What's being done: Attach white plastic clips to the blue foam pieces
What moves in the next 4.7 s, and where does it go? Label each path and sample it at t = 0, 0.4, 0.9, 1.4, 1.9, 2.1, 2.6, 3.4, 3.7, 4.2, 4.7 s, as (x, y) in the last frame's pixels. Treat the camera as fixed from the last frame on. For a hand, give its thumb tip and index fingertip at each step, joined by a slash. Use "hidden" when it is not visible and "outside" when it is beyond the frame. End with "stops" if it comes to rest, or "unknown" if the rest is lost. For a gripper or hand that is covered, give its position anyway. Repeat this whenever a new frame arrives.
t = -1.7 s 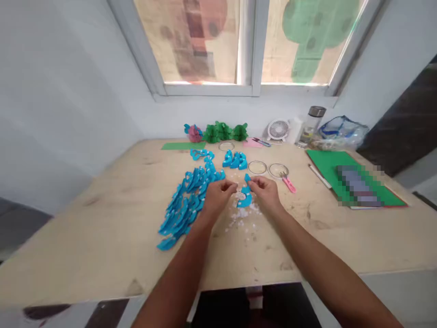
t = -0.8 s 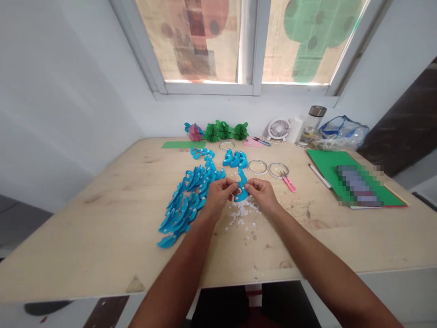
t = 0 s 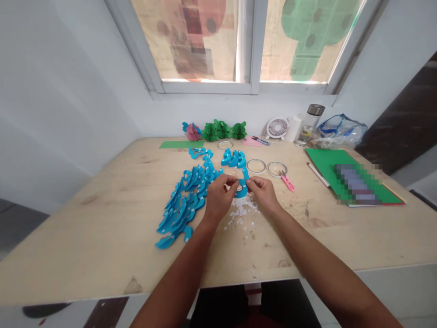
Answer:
left hand: (238, 184)/(238, 182) (243, 188)/(244, 188) (242, 188)/(244, 191) (243, 189)/(246, 189) (243, 189)/(246, 187) (244, 189)/(247, 187) (244, 188)/(246, 192) stops

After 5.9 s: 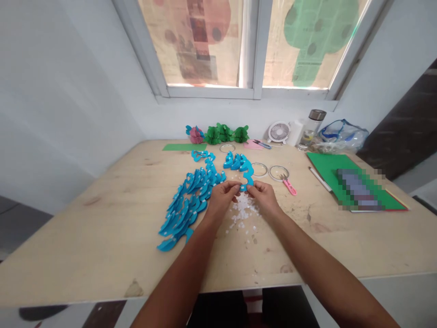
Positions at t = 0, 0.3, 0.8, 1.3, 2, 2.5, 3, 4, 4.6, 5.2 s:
left hand: (241, 188)/(242, 187) (243, 192)/(243, 186) (242, 191)/(244, 186) (243, 191)/(244, 188) (243, 190)/(242, 184) (242, 188)/(239, 192) (240, 188)/(243, 189) (239, 189)/(244, 190) (239, 187)/(242, 190) (231, 189)/(236, 190)

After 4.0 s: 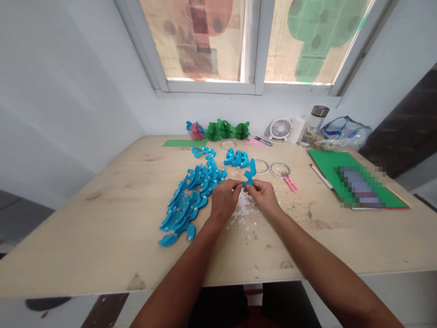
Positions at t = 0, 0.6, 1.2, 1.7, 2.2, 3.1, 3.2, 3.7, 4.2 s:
left hand: (240, 185)/(245, 187) (240, 183)/(243, 186) (232, 185)/(237, 187) (242, 186)/(242, 189) (237, 183)/(240, 181) (240, 179)/(241, 176) (234, 179)/(236, 175) (235, 182)/(237, 181) (240, 187)/(243, 190)
right hand: (246, 186)/(245, 193) (247, 185)/(246, 192) (248, 184)/(247, 191) (247, 184)/(249, 193) (250, 180)/(248, 189) (250, 181)/(252, 181) (250, 181)/(252, 181) (250, 181)/(252, 181) (249, 183)/(248, 182)

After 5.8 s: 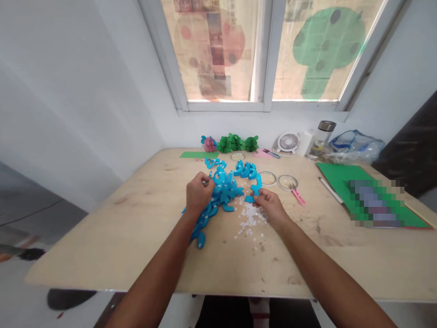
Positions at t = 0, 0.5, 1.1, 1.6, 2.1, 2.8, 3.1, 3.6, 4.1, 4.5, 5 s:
left hand: (212, 181)/(212, 183) (208, 183)/(210, 184) (206, 182)/(204, 183) (223, 186)/(221, 188) (204, 192)/(206, 186) (233, 193)/(232, 193) (248, 191)/(248, 193) (246, 192)/(245, 196) (245, 193)/(244, 196) (245, 193)/(244, 195) (246, 193)/(244, 189)
right hand: (253, 195)/(251, 194) (252, 196)/(252, 198) (250, 200)/(249, 202) (249, 199)/(245, 199) (252, 198)/(250, 198) (253, 194)/(253, 196) (250, 198)/(252, 202) (247, 199)/(251, 202) stops

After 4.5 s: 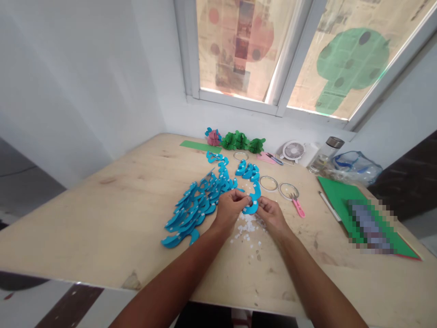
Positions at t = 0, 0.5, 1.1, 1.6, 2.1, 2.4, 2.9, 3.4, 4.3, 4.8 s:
curved blue foam piece: (255, 198) (255, 198) (254, 198) (255, 201) (257, 201) (256, 202) (253, 205) (252, 206) stops
left hand: (251, 199)/(250, 201) (252, 200)/(250, 194) (252, 198)/(249, 193) (254, 200)/(250, 195) (256, 202)/(253, 199) (256, 203)/(253, 198) (250, 194)/(248, 193) (248, 193)/(246, 192) (248, 193)/(240, 189) (248, 194)/(241, 192)
right hand: (252, 207)/(254, 212) (251, 208)/(254, 212) (254, 206)/(252, 209) (255, 203)/(253, 207) (257, 201)/(258, 209) (258, 201)/(259, 209) (253, 204)/(256, 214) stops

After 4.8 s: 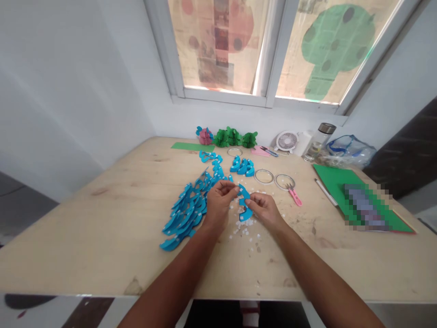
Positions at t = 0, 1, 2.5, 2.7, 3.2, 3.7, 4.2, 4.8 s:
curved blue foam piece: (244, 202) (250, 206) (247, 194) (247, 194) (249, 192) (252, 188) (253, 189) (249, 201)
left hand: (241, 188)/(234, 187) (249, 193)/(247, 189) (245, 193)/(242, 195) (245, 192)/(242, 194) (247, 190)/(244, 195) (254, 202)/(247, 203) (254, 202)/(250, 200) (249, 197)/(247, 198)
right hand: (245, 201)/(249, 210) (250, 197)/(246, 202) (254, 191)/(248, 195) (250, 194)/(248, 199) (250, 195)/(250, 198) (254, 192)/(251, 196) (255, 192)/(252, 197) (251, 195)/(248, 197)

